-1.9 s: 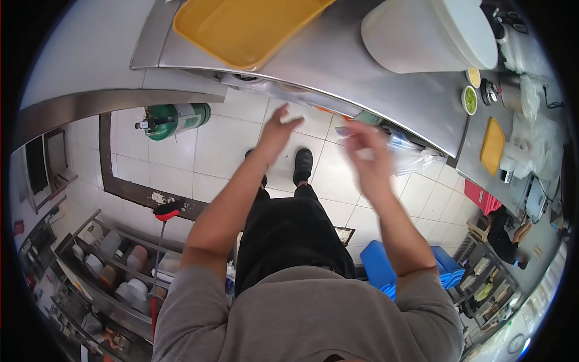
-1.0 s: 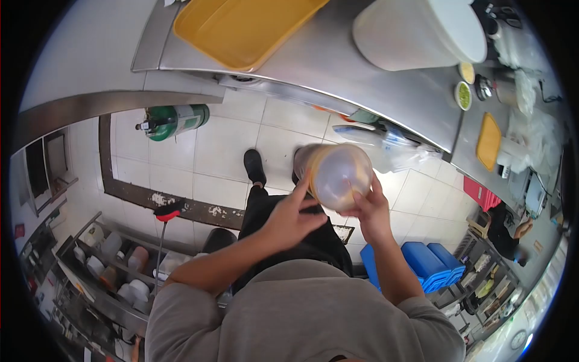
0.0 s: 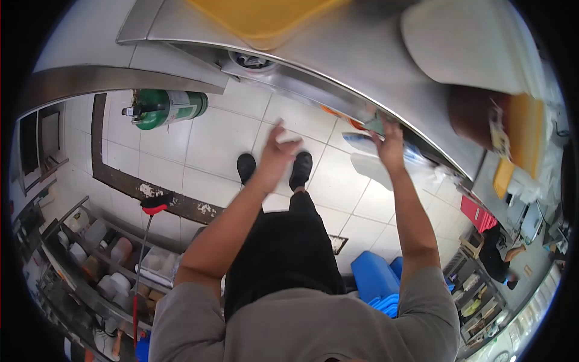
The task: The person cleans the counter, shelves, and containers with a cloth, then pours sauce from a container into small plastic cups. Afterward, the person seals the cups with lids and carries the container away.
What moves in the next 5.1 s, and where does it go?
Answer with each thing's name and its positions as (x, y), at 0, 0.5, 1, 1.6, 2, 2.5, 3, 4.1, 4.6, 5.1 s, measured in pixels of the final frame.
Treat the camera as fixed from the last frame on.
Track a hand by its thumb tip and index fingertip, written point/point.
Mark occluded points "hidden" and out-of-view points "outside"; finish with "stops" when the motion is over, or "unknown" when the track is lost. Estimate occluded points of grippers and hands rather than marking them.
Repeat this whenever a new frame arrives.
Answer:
green and peach cleaning cloth: (376, 124) (338, 81) (371, 111) (300, 58) (260, 59) (351, 98) (397, 120) (363, 101) (270, 140) (423, 188)
clear tub of pens and supplies: (252, 62) (245, 55) (244, 60) (211, 143) (208, 160) (222, 147) (256, 65) (248, 65) stops
left hand: (298, 142)/(282, 121) (240, 61)/(242, 51) (240, 59)/(245, 59) (207, 168)/(209, 151) (204, 190)/(206, 177) (211, 171)/(215, 157) (239, 72)/(248, 73) (259, 229)/(245, 217) (256, 229)/(244, 217) (309, 167)/(305, 131)
right hand: (375, 132)/(382, 117) (309, 73)/(319, 67) (355, 108)/(360, 103) (278, 72)/(279, 65) (261, 82)/(252, 74) (338, 99)/(339, 93) (386, 125)/(389, 120) (362, 119)/(360, 111) (273, 133)/(269, 127) (453, 203)/(450, 210)

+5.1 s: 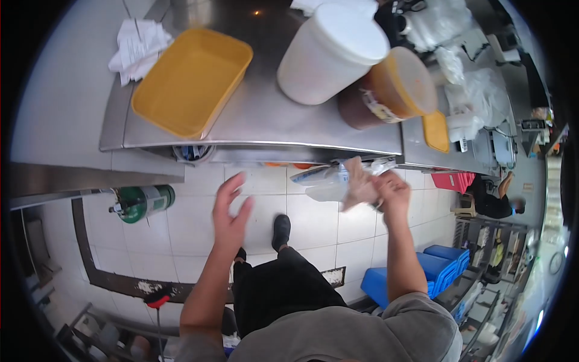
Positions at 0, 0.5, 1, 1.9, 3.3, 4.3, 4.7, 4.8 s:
brown sauce jar with yellow rim and translucent lid: (387, 90) (396, 89) (321, 221) (233, 145) stops
green and peach cleaning cloth: (360, 184) (424, 132) (356, 235) (378, 108) (296, 155) (321, 223) (314, 186) (314, 181)
deep yellow plastic tray: (193, 81) (193, 81) (193, 81) (193, 81) (193, 81) (323, 160) (313, 152) (315, 149)
left hand: (252, 203)/(241, 181) (414, 134)/(385, 70) (328, 256)/(294, 213) (293, 153)/(279, 110) (222, 184)/(212, 170) (301, 156)/(297, 138) (301, 168)/(282, 158) (285, 174)/(270, 164)
right hand: (376, 178)/(378, 184) (436, 106)/(427, 94) (349, 223)/(345, 203) (393, 105)/(392, 87) (307, 143)/(304, 140) (323, 225)/(323, 221) (320, 177)/(320, 170) (316, 173)/(317, 168)

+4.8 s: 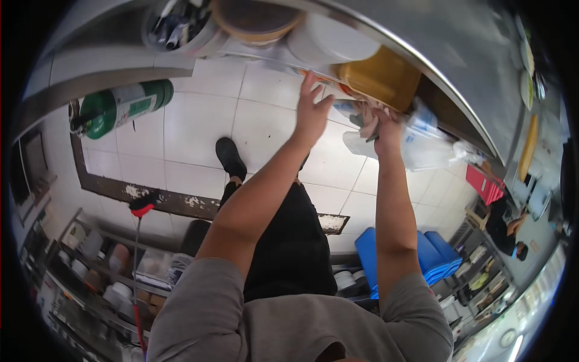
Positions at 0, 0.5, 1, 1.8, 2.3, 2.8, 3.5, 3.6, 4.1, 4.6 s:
green and peach cleaning cloth: (365, 121) (255, 148) (250, 147) (309, 105) (319, 78) (340, 98) (327, 120) (341, 110) (342, 85) (316, 74)
small labeled container with orange lid: hidden (338, 84) (338, 84) (338, 84) (338, 84) (343, 77) (335, 77) (330, 80) (284, 108) (294, 120)
left hand: (330, 98)/(309, 74) (254, 158)/(253, 145) (256, 161)/(254, 151) (255, 156)/(256, 144) (261, 161)/(261, 151) (264, 160)/(265, 153) (263, 160)/(264, 152) (262, 160)/(263, 153) (264, 159)/(265, 153) (306, 143)/(310, 134)
right hand: (374, 112)/(376, 105) (253, 124)/(263, 111) (239, 108)/(254, 89) (304, 93)/(306, 86) (313, 65)/(318, 54) (339, 97)/(344, 92) (329, 109)/(331, 102) (337, 95)/(341, 89) (339, 85)/(343, 78) (309, 88)/(306, 82)

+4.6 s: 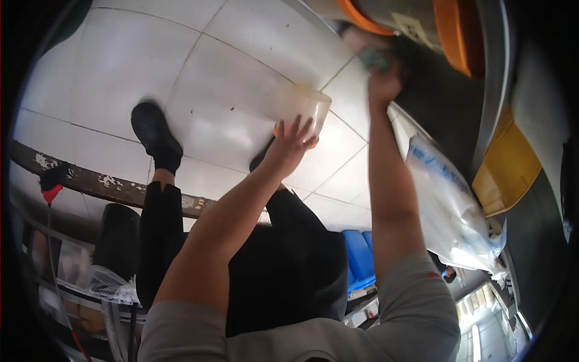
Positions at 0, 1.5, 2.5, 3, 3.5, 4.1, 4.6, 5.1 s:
green and peach cleaning cloth: (371, 50) (332, 173) outside outside outside (164, 143) (185, 148) (141, 136)
small labeled container with orange lid: (303, 113) (421, 91) (408, 94) stops
clear labeled jar with translucent lid: hidden hidden hidden hidden hidden hidden outside (199, 90)
left hand: (299, 148)/(311, 136) (394, 95)/(392, 60) (236, 232)/(233, 196) (267, 215)/(262, 190) (253, 215)/(249, 187) (176, 160)/(160, 125) (189, 165)/(175, 132) (149, 148)/(133, 130)
right hand: (344, 63)/(347, 52) (328, 183)/(329, 163) (335, 3)/outside (232, 6)/(221, 1) outside outside outside (214, 103)/(230, 94)

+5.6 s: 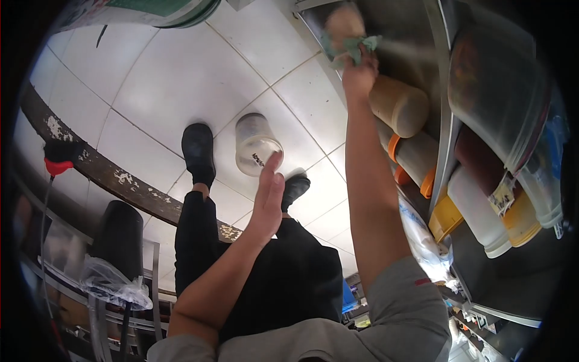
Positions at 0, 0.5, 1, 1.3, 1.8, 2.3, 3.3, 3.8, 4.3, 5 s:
green and peach cleaning cloth: (349, 38) (361, 50) (363, 40) (330, 23) (265, 195) (283, 236) (288, 229) (286, 231) (288, 229) (242, 249)
tall container with orange lid: (419, 161) (419, 161) (419, 161) (419, 161) (419, 161) (419, 161) (419, 161) (419, 161) (417, 172) (364, 302)
clear labeled jar with translucent lid: (258, 145) (258, 145) (258, 145) (258, 145) (258, 145) (253, 149) (357, 27) hidden hidden hidden
left hand: (276, 173)/(282, 154) (287, 176)/(289, 163) (287, 184)/(283, 171) (291, 189)/(286, 175) (279, 185)/(272, 171) (283, 240)/(287, 232) (289, 236)/(292, 222) (294, 237)/(294, 223) (296, 239)/(298, 223) (250, 255)/(255, 242)
right hand: (342, 60)/(348, 51) (333, 48)/(341, 49) (340, 46)/(345, 49) (330, 29)/(334, 24) (291, 193)/(286, 172) (267, 161)/(276, 154) (378, 120)/(383, 113) (382, 142)/(386, 130) (417, 206)/(418, 191) (371, 312)/(365, 297)

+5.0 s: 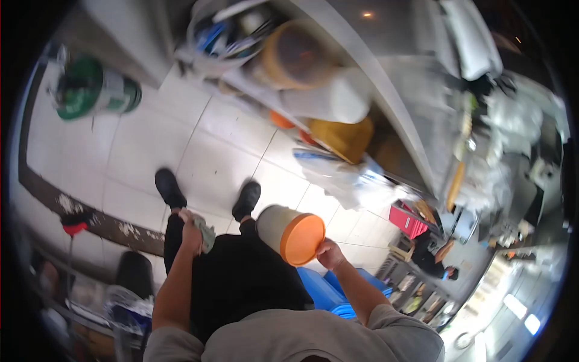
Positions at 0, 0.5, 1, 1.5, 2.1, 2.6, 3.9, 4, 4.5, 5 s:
green and peach cleaning cloth: (203, 233) (285, 243) (476, 208) (463, 205) (460, 195) stops
tall container with orange lid: (291, 234) (394, 283) (445, 274) (453, 267) (463, 223) stops
large translucent plastic bag: hidden (488, 188) (488, 188) (488, 188) (488, 188) (488, 188) (488, 188) (488, 188) (471, 193) (463, 192)
left hand: (196, 223)/(199, 215) (336, 254)/(337, 245) (502, 239)/(511, 210) (484, 222)/(484, 210) (465, 239)/(471, 227) (455, 262)/(459, 252) (461, 259)/(462, 251) (471, 252)/(474, 245) (490, 202)/(498, 196) (475, 211)/(478, 207)
right hand: (318, 250)/(307, 238) (386, 301)/(386, 289) (433, 293)/(436, 286) (447, 282)/(448, 277) (473, 249)/(470, 243) (489, 324)/(495, 324) (479, 314)/(479, 313) (484, 279)/(488, 275) (473, 214)/(475, 210) (464, 216)/(464, 213)

